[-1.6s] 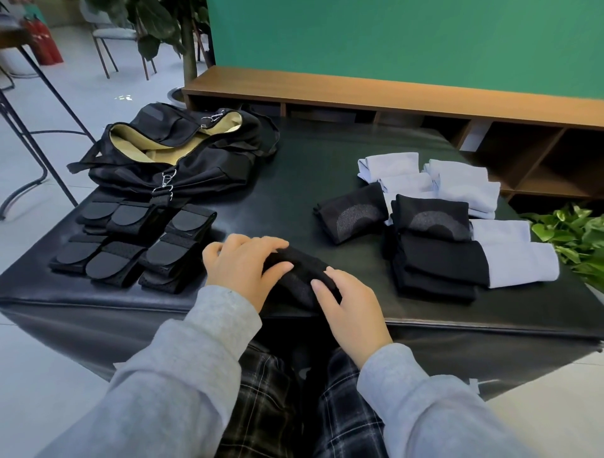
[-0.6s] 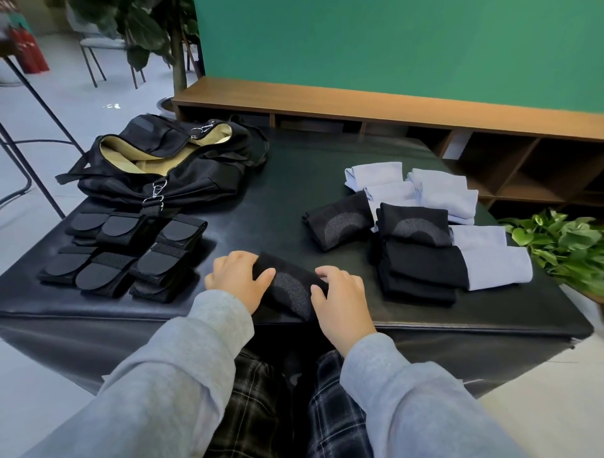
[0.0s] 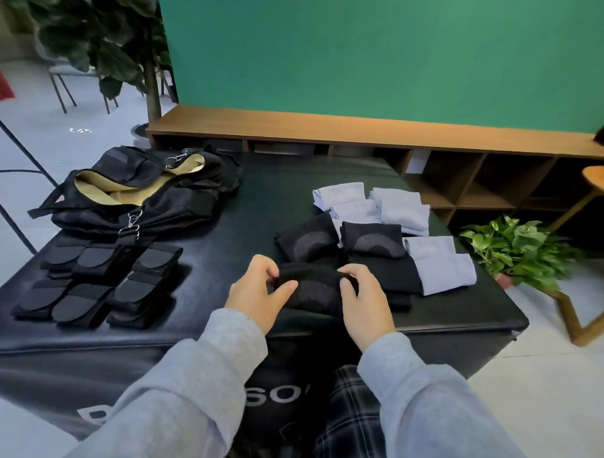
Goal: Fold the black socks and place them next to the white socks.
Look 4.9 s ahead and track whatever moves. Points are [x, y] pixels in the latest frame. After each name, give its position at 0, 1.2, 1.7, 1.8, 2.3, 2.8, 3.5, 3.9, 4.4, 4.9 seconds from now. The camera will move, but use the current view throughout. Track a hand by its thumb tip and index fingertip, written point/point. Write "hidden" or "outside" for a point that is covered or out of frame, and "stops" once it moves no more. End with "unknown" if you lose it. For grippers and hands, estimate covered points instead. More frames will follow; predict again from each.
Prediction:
black sock with gray heel patch: [314, 289] [364, 268] [372, 265] [370, 263] [372, 262] [375, 258] [380, 258] stops
black sock with gray heel patch: [308, 239] [308, 239] [308, 239] [308, 239] [308, 239] [308, 239] [308, 239] [308, 239] [322, 234] [315, 245]
left hand: [292, 277]/[276, 278] [329, 260]/[332, 233] [308, 252]/[313, 220] [308, 249]/[312, 219] [312, 240]/[317, 221] [324, 239]/[323, 215] [305, 243]/[304, 217] [260, 250]/[256, 219] [306, 223]/[302, 203] [306, 233]/[295, 225]
right hand: [343, 278]/[335, 269] [368, 267]/[371, 244] [354, 267]/[351, 242] [349, 263]/[353, 238] [345, 261]/[357, 231] [348, 258]/[357, 228] [355, 241]/[361, 226] [298, 270]/[299, 249] [313, 257]/[319, 242] [315, 255]/[320, 239]

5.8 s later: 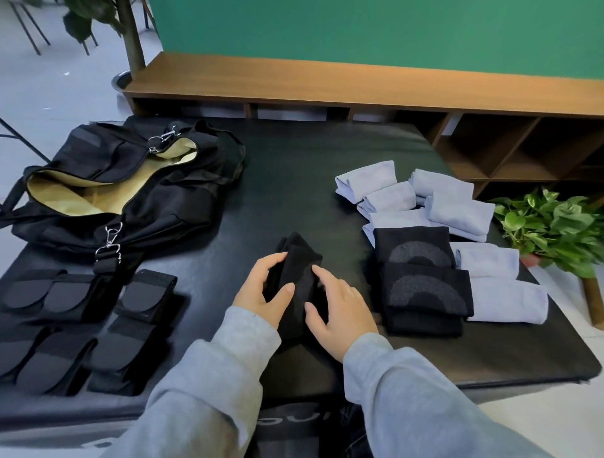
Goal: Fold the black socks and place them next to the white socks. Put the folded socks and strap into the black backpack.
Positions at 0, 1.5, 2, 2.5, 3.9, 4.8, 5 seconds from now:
black sock with gray heel patch: [295, 281] [240, 259] [274, 255] [294, 249] [405, 237] [393, 257] [382, 251]
black backpack with yellow lining: [121, 189] [121, 189] [130, 181] [134, 184] [270, 222] [266, 283] [255, 283]
left hand: [291, 284]/[294, 254] [179, 258]/[180, 244] [144, 234]/[125, 195] [139, 226]/[133, 202] [275, 280]/[302, 272] [238, 370]/[275, 378] [222, 375]/[271, 361]
right hand: [305, 301]/[310, 261] [223, 289]/[192, 266] [258, 272]/[235, 255] [282, 262]/[264, 243] [400, 251]/[395, 226] [391, 289]/[384, 266] [378, 284]/[372, 261]

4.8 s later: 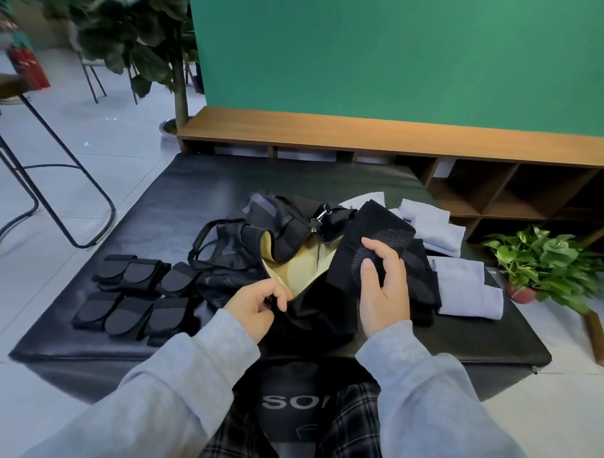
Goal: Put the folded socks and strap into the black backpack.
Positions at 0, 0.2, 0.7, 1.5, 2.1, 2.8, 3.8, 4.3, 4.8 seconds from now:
black sock with gray heel patch: [371, 247] [362, 242] [298, 257] [297, 260] [322, 260] [365, 265] [380, 264] [370, 265] [325, 247]
black backpack with yellow lining: [283, 264] [276, 264] [266, 268] [266, 268] [266, 268] [302, 266] [308, 270] [305, 272] [312, 262]
left hand: [262, 319]/[288, 315] [251, 319]/[286, 304] [165, 305]/[151, 285] [198, 310]/[197, 283] [199, 297]/[189, 277] [271, 315]/[267, 282] [288, 288]/[292, 277] [286, 258]/[302, 247] [273, 203]/[289, 177]
right hand: [364, 259]/[357, 239] [355, 255]/[349, 234] [290, 271]/[278, 253] [292, 274]/[281, 255] [314, 271]/[305, 252] [351, 281]/[348, 256] [363, 278]/[364, 258] [359, 277]/[355, 258] [324, 250]/[316, 234]

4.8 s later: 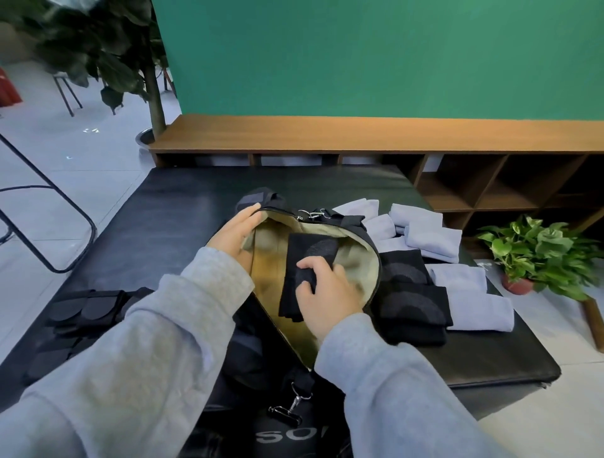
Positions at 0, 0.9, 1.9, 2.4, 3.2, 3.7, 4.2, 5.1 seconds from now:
black sock with gray heel patch: [415, 304] [415, 304] [415, 304] [411, 302] [410, 323] [409, 323] [397, 320] [305, 284]
black sock with gray heel patch: [308, 274] [268, 244] stops
black backpack with yellow lining: [293, 297] [277, 273] [285, 295] [286, 298] [289, 303] [289, 303] [287, 303] [271, 305]
left hand: [246, 229]/[262, 198] [231, 257]/[264, 208] [246, 276]/[258, 221] unknown
right hand: [306, 278]/[297, 260] [261, 260]/[256, 241] [360, 306]/[352, 284] [395, 342]/[409, 294] [411, 352]/[398, 327] [395, 345]/[406, 344] [388, 347]/[384, 331] [304, 301]/[293, 287]

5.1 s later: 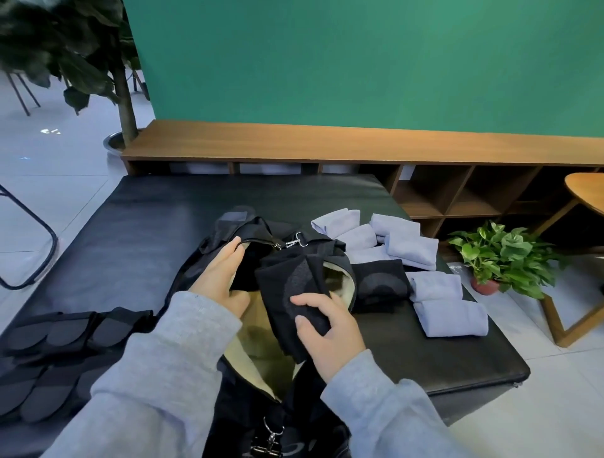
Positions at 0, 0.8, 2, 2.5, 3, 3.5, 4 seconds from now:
black sock with gray heel patch: [294, 300] [305, 267] [287, 275] [288, 282] [287, 261] [294, 271] [294, 271]
black backpack with yellow lining: [262, 326] [263, 316] [262, 311] [263, 313] [267, 302] [268, 316] [274, 305]
left hand: [237, 284]/[241, 234] [236, 279]/[237, 230] [246, 281]/[250, 230] [243, 283]/[249, 233] [245, 278]/[251, 224] [236, 280]/[242, 229] [197, 265]/[200, 207]
right hand: [293, 318]/[284, 305] [308, 277]/[309, 256] [275, 289]/[288, 262] [267, 322]/[275, 310] [270, 288]/[275, 276] [338, 307]/[336, 284] [347, 254]/[340, 212]

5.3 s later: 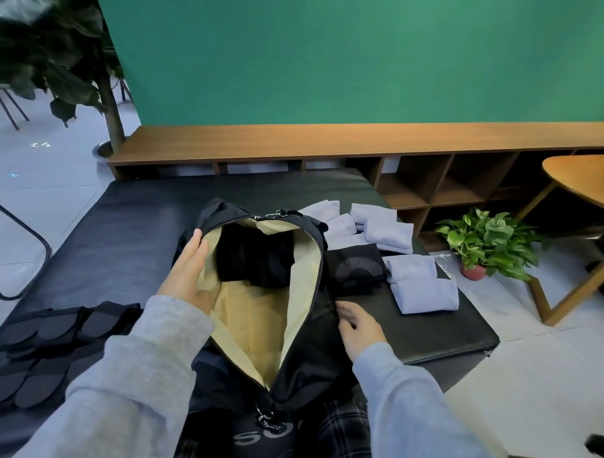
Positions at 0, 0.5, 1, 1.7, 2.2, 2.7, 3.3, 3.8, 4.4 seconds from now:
black sock with gray heel patch: [356, 266] [354, 267] [357, 270] [360, 275] [357, 272] [349, 267] [331, 227] [247, 282] [237, 297]
left hand: [188, 288]/[199, 233] [200, 290]/[212, 236] [202, 292]/[214, 237] [214, 290]/[224, 239] [215, 291]/[223, 240] [212, 294]/[223, 244] [201, 292]/[221, 244] [191, 305]/[205, 258] [181, 289]/[207, 229]
right hand: [343, 323]/[333, 304] [342, 296]/[354, 256] unknown

